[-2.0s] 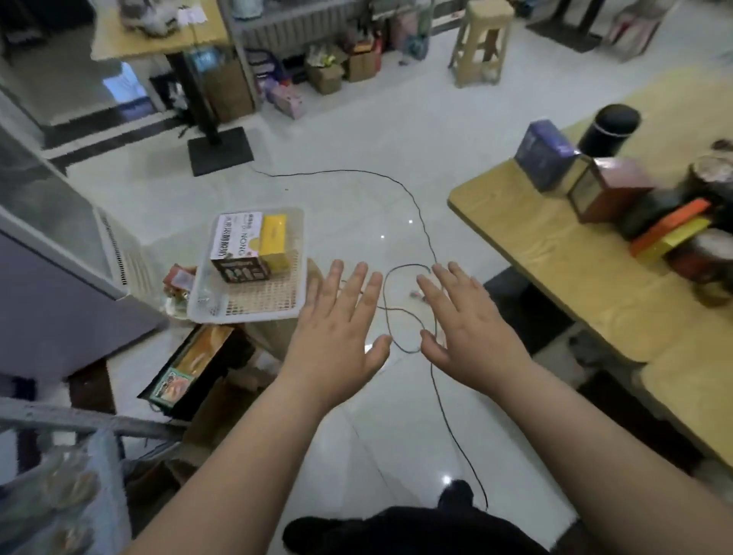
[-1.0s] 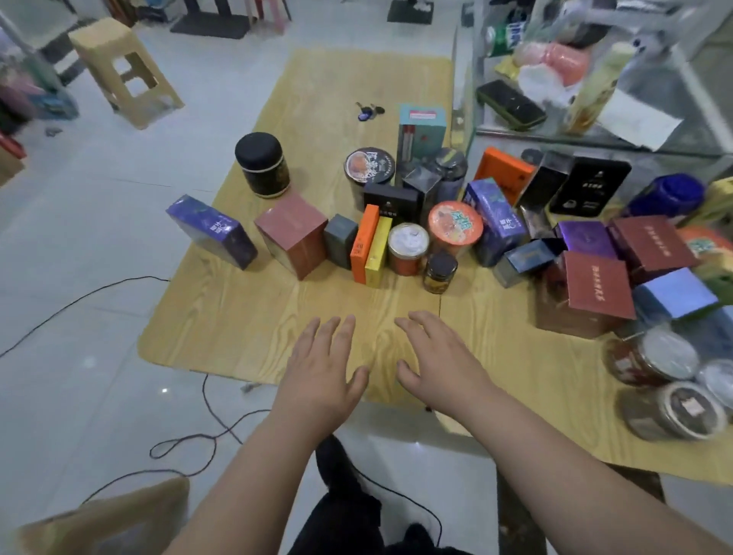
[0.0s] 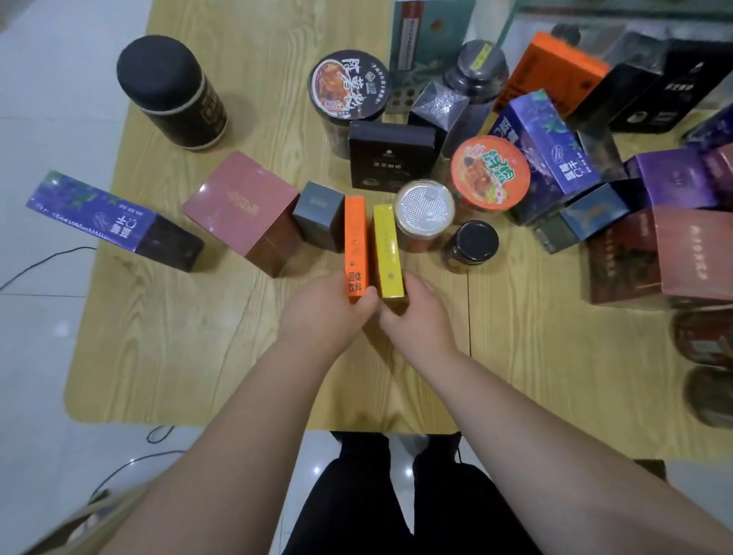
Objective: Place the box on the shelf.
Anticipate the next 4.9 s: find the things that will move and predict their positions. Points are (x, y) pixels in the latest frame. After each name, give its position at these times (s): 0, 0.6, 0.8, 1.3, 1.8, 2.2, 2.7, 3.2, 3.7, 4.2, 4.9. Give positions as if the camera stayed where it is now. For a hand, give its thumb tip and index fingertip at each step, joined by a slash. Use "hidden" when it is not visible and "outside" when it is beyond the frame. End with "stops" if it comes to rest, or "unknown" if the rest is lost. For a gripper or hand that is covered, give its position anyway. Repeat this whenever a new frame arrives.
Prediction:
orange coffee box: (356, 247) (333, 340) (319, 437) outside hidden hidden hidden hidden hidden hidden hidden
yellow pear syrup box: (388, 253) (475, 327) (468, 360) outside hidden hidden hidden hidden hidden hidden hidden
left hand: (372, 284)/(354, 299) (301, 409)/(308, 400) (304, 520)/(306, 520) outside unknown
right hand: (372, 296)/(379, 281) (519, 321)/(505, 310) (516, 361)/(503, 329) outside unknown

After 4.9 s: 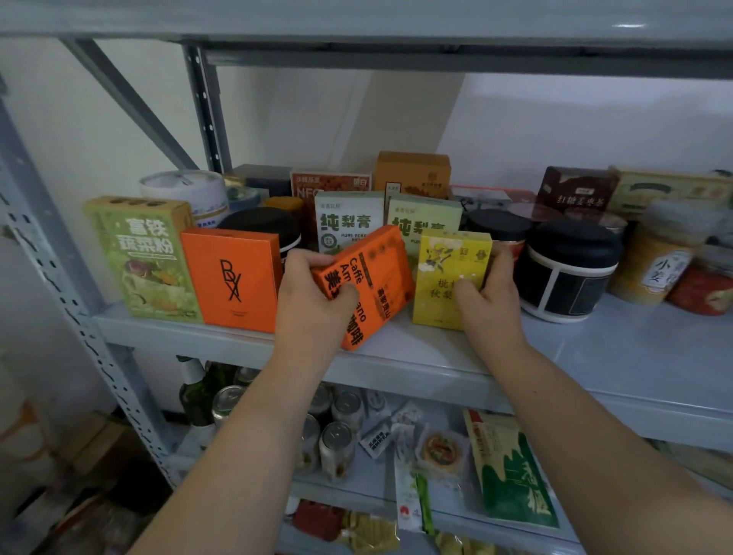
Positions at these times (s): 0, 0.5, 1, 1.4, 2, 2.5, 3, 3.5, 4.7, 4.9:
orange coffee box: (366, 286) (370, 248) (382, 271) (367, 261) (362, 257) (351, 253) (362, 262) stops
yellow pear syrup box: (450, 280) (449, 281) (447, 280) (435, 272) (423, 264) (423, 262) (412, 258) stops
left hand: (350, 280)/(331, 264) (335, 252)/(344, 220) (371, 282)/(361, 205) (347, 261)/(349, 215) (355, 280)/(360, 209) (384, 311)/(375, 244) (653, 497)/(641, 404) unknown
right hand: (464, 284)/(471, 248) (462, 283)/(470, 250) (458, 284)/(473, 251) (443, 284)/(468, 231) (433, 291)/(458, 233) (427, 293)/(462, 235) (686, 536)/(723, 459) unknown

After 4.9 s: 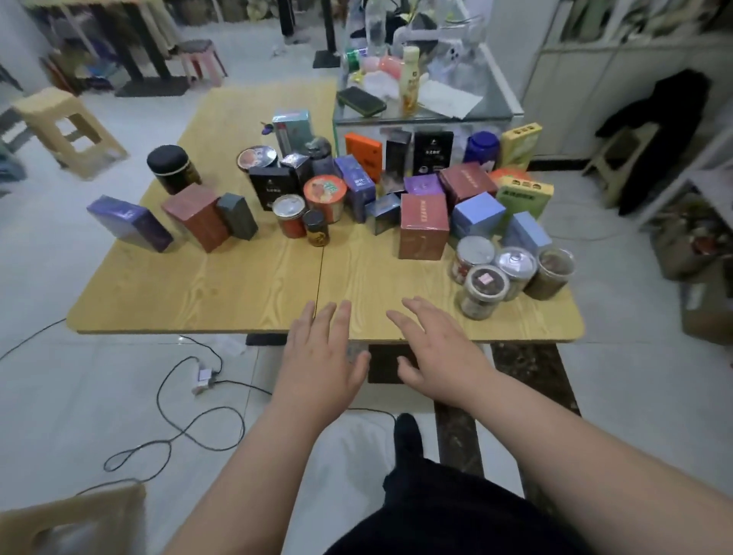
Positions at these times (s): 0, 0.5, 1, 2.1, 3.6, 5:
small blue drink box: (384, 213) (384, 213) (384, 213) (209, 331) hidden hidden
small black drink box: (391, 187) (391, 187) (387, 179) (267, 281) hidden hidden
left hand: (365, 349)/(340, 307) (338, 254)/(325, 222) (383, 217)/(388, 193) (151, 320)/(160, 314) unknown
right hand: (403, 360)/(395, 311) (374, 238)/(373, 211) (384, 184)/(397, 177) (261, 255)/(246, 248) unknown

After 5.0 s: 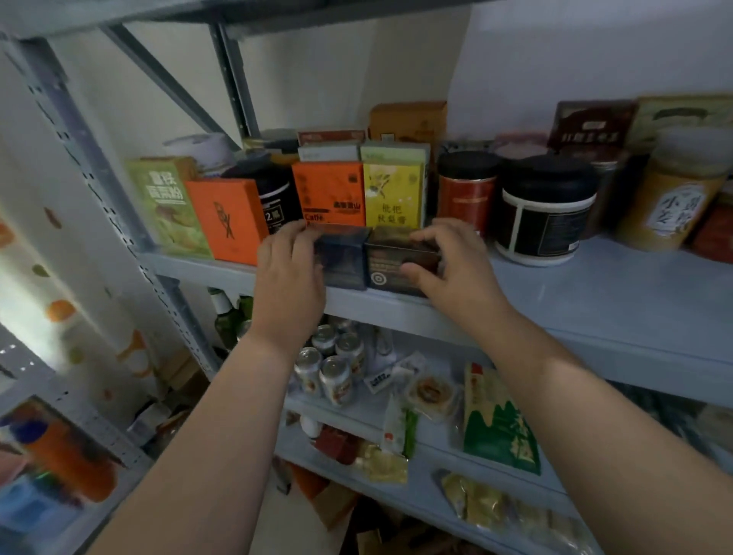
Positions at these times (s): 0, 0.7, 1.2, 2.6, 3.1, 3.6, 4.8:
small blue drink box: (338, 256) (308, 235) (300, 233) hidden hidden hidden hidden
small black drink box: (401, 261) (359, 244) (354, 243) hidden hidden hidden hidden
right hand: (404, 272)/(412, 243) (386, 268)/(388, 236) (390, 272)/(381, 236) unknown

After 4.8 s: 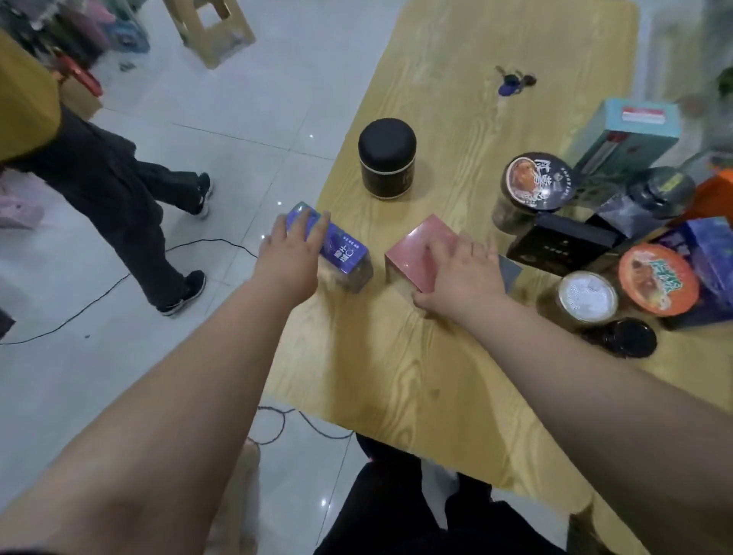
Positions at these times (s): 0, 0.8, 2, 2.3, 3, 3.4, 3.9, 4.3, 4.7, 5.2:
purple dried blueberry box: (332, 247) (332, 272) outside hidden hidden hidden hidden hidden hidden hidden
red cube box with cream label: (421, 256) (417, 290) outside hidden hidden hidden hidden hidden hidden hidden
left hand: (305, 268)/(320, 210) (322, 293)/(309, 271) unknown
right hand: (411, 296)/(434, 244) (414, 328)/(451, 257) outside unknown

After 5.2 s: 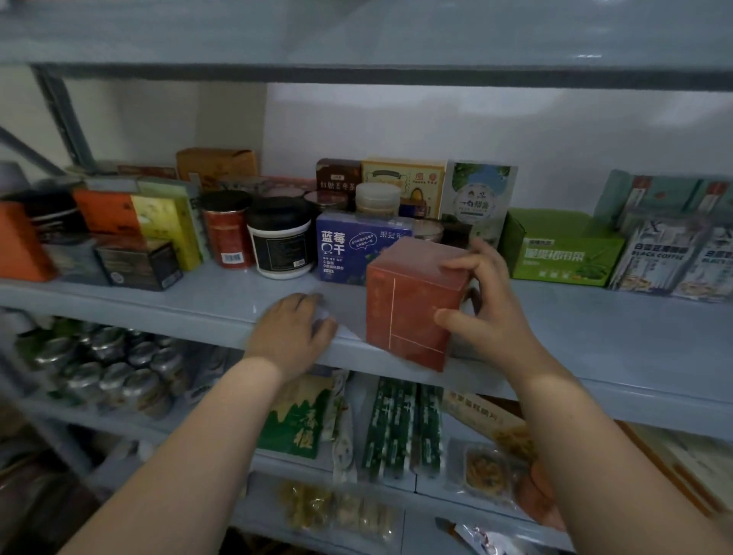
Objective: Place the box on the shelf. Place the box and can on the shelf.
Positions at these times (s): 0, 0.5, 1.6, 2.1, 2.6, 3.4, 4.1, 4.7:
red cube box with cream label: (417, 301) (341, 299) (184, 262) (194, 256) hidden hidden hidden hidden
left hand: (334, 315)/(317, 293) (249, 335)/(236, 319) (166, 325)/(145, 278) (325, 340)/(321, 284) outside unknown
right hand: (433, 316)/(440, 270) (356, 303)/(356, 264) (195, 277)/(209, 218) (358, 353)/(369, 296) outside unknown

